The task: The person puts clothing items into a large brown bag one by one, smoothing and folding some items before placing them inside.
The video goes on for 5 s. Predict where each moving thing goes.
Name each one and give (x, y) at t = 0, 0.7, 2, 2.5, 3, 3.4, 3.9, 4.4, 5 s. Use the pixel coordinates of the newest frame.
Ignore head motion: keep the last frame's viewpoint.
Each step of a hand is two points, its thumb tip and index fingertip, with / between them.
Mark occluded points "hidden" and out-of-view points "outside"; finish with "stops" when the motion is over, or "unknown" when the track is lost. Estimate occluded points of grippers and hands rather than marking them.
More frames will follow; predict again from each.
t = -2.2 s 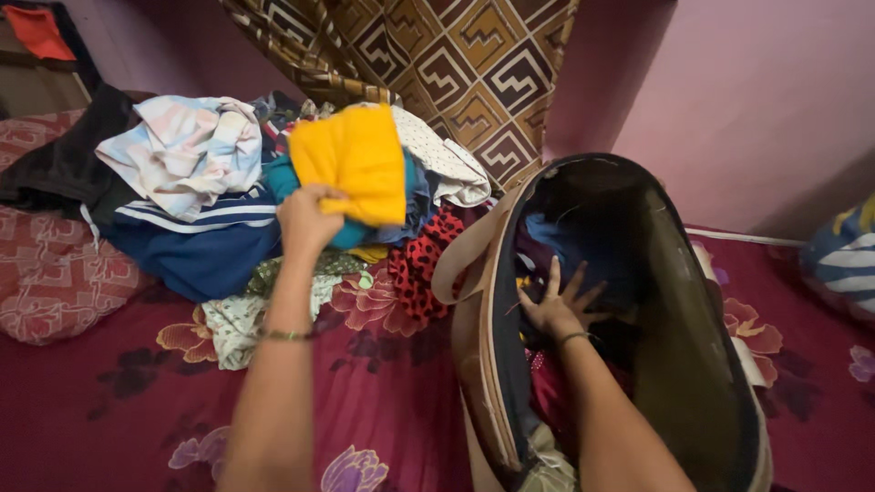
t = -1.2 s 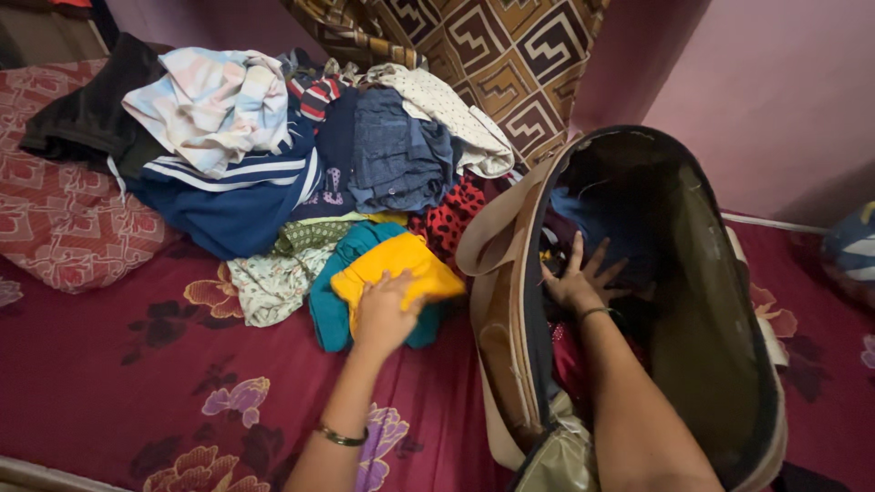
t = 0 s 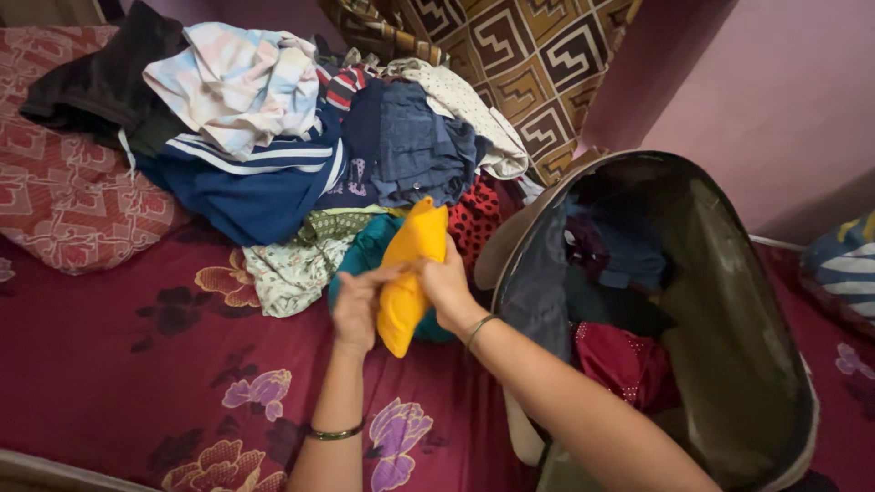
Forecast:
yellow garment: (410, 271) (670, 178) (637, 249) (631, 241) (598, 227) (615, 235) stops
teal garment: (366, 260) (366, 260) (366, 260) (366, 260) (366, 260) (385, 277) (385, 274) (391, 286) (436, 279)
left hand: (338, 273)/(386, 270) (305, 271)/(348, 260) (304, 277)/(346, 267) (434, 352)/(426, 280) (419, 339)/(424, 281) (420, 299)/(406, 272) (330, 270)/(337, 256) (349, 274)/(355, 262) (434, 335)/(433, 294)
right hand: (412, 262)/(421, 230) (675, 209)/(665, 180) (585, 203)/(616, 192) (571, 228)/(593, 210) (620, 199)/(641, 188) (415, 164)/(414, 151) (367, 276)/(419, 235) (413, 265)/(431, 259) (462, 272)/(469, 263)

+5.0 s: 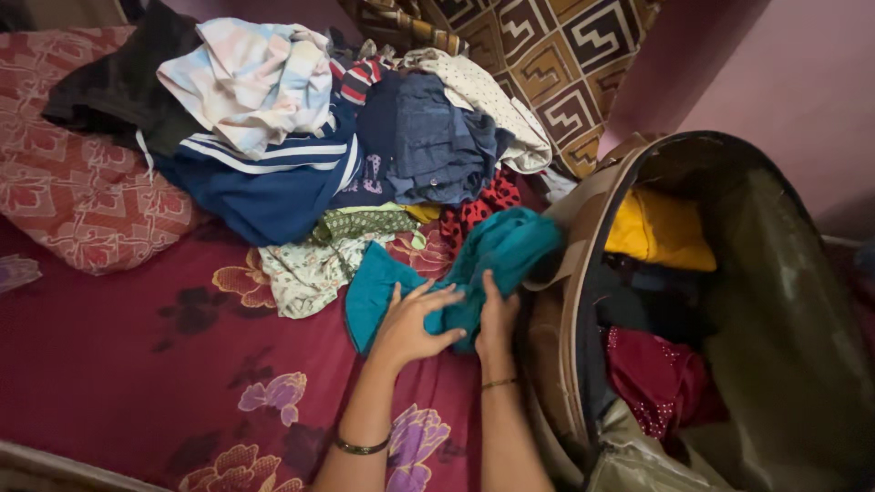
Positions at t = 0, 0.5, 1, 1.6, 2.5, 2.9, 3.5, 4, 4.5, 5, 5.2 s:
teal garment: (462, 277) (469, 280) (468, 285) (421, 290) (404, 289) (420, 287) (426, 283) (447, 273) (446, 276) stops
left hand: (460, 336)/(459, 293) (458, 335)/(451, 302) (450, 322)/(452, 306) (378, 284)/(364, 252) (371, 279)/(324, 273) (395, 289)/(352, 252) (376, 292)/(368, 266) (411, 310)/(406, 259) (439, 336)/(441, 324) (400, 283)/(400, 292) (399, 286)/(405, 288)
right hand: (488, 269)/(496, 260) (489, 263)/(538, 248) (493, 268)/(538, 265) (472, 312)/(475, 268) (461, 309)/(470, 294) (475, 301)/(490, 277) (486, 296)/(488, 257) (501, 284)/(475, 267) (476, 275)/(456, 273) (453, 293)/(477, 276) (448, 287)/(513, 274)

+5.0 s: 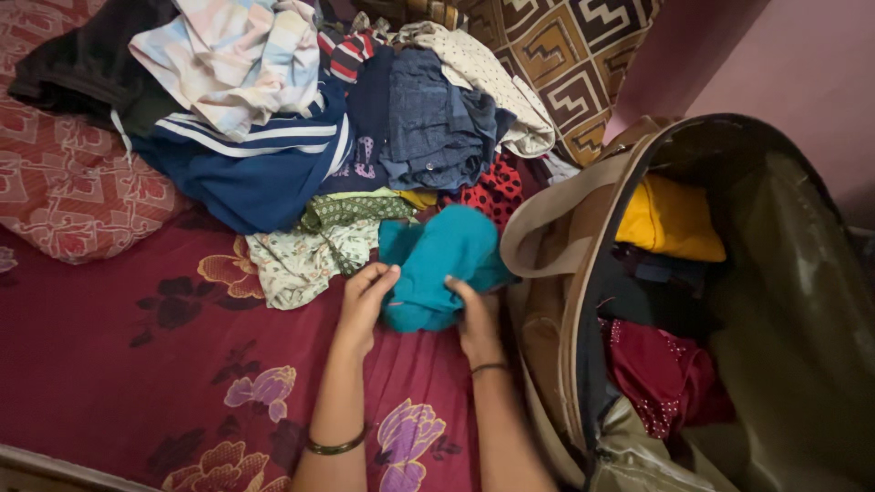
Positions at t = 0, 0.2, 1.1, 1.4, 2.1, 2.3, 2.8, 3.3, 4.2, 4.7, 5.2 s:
left hand: (398, 272)/(399, 281) (398, 274)/(404, 276) (395, 268)/(380, 243) (410, 275)/(379, 240) (412, 280)/(402, 249) (402, 274)/(400, 252) (425, 279)/(404, 252) (398, 261)/(380, 233) (432, 287)/(437, 273) (418, 282)/(422, 265) (419, 290)/(418, 265)
right hand: (454, 282)/(479, 263) (449, 276)/(518, 264) (464, 287)/(458, 281) (422, 307)/(421, 289) (461, 280)/(471, 268) (454, 278)/(491, 266) (496, 269)/(485, 261) (486, 281)/(490, 276) (437, 292)/(452, 265) (471, 265)/(452, 265) (448, 280)/(444, 268)

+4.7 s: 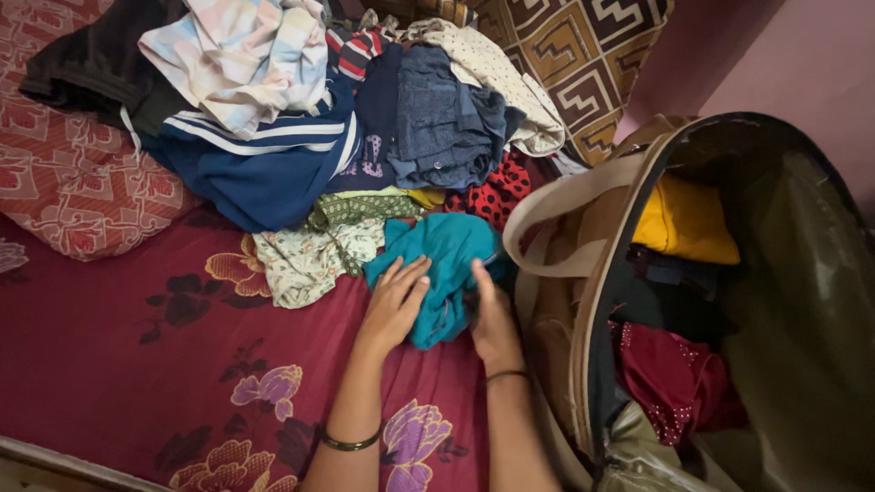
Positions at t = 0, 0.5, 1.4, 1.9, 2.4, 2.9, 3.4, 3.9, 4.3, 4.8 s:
teal garment: (440, 271) (450, 271) (683, 257) (679, 247) (660, 269) (675, 294) (684, 294) (677, 294) (696, 305) (696, 305)
left hand: (424, 281)/(429, 264) (425, 290)/(424, 264) (370, 257)/(385, 253) (374, 255)/(390, 252) (376, 256)/(389, 254) (372, 258)/(387, 257) (382, 260)/(393, 259) (393, 266)/(396, 264) (397, 266)/(398, 262) (362, 274)/(362, 269)
right hand: (478, 265)/(458, 265) (455, 280)/(450, 268) (730, 315)/(711, 268) (672, 244)/(659, 235) (734, 246)/(810, 307) (615, 309)/(601, 286) (594, 281)/(626, 220) (587, 277)/(608, 224) (612, 131)/(635, 92) (414, 258)/(426, 245)

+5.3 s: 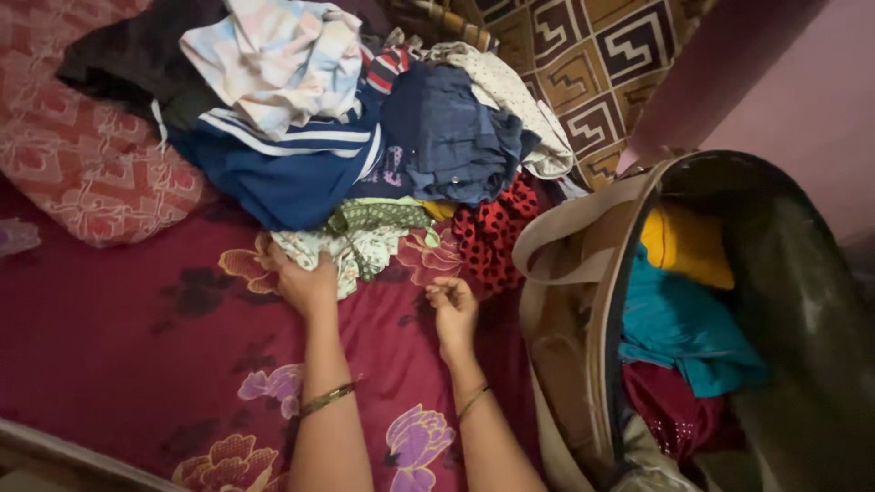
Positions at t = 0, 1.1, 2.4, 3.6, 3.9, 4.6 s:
white floral garment: (342, 256) (440, 260) (431, 272) (440, 251) (493, 243) (688, 255)
left hand: (322, 245)/(268, 238) (378, 256)/(391, 250) (380, 262)/(365, 233) (353, 253)/(377, 244) (370, 251)/(395, 247) (379, 249)/(401, 249)
right hand: (434, 290)/(435, 282) (455, 288)/(461, 258) (457, 295)/(439, 278) (443, 291)/(443, 273) (521, 253)/(503, 226) (717, 303)/(705, 273)

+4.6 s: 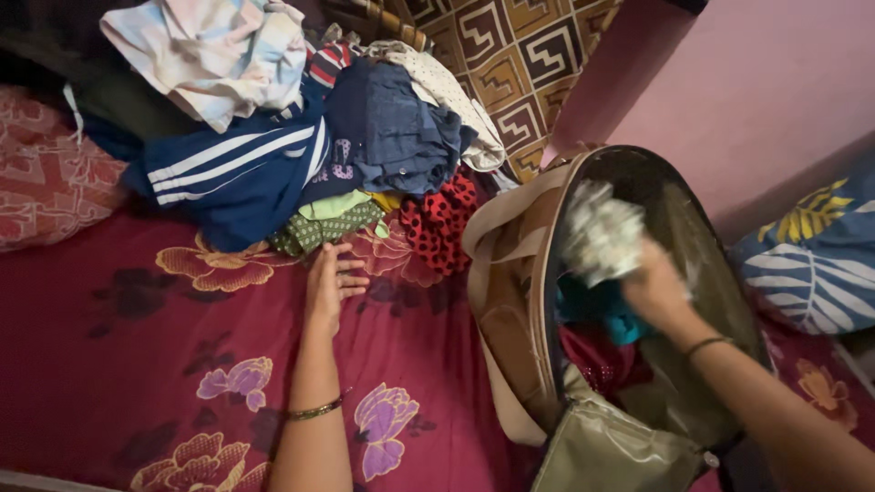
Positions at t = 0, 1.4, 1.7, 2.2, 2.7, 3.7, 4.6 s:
white floral garment: (602, 234) (582, 283) (589, 276) (609, 281) stops
blue denim garment: (409, 131) (409, 131) (409, 131) (409, 131) (409, 131) (405, 241) (399, 250)
left hand: (327, 247)/(348, 246) (334, 248)/(358, 250) (335, 249)/(357, 250) (335, 251)/(356, 251) (337, 249)/(358, 252) (356, 265)/(326, 238) (355, 276)/(337, 245)
right hand: (626, 271)/(615, 248) (582, 276)/(609, 257) (596, 270)/(626, 251) (439, 142)/(471, 119) (428, 197)/(408, 199) (427, 274)/(451, 268) (440, 251)/(447, 245)

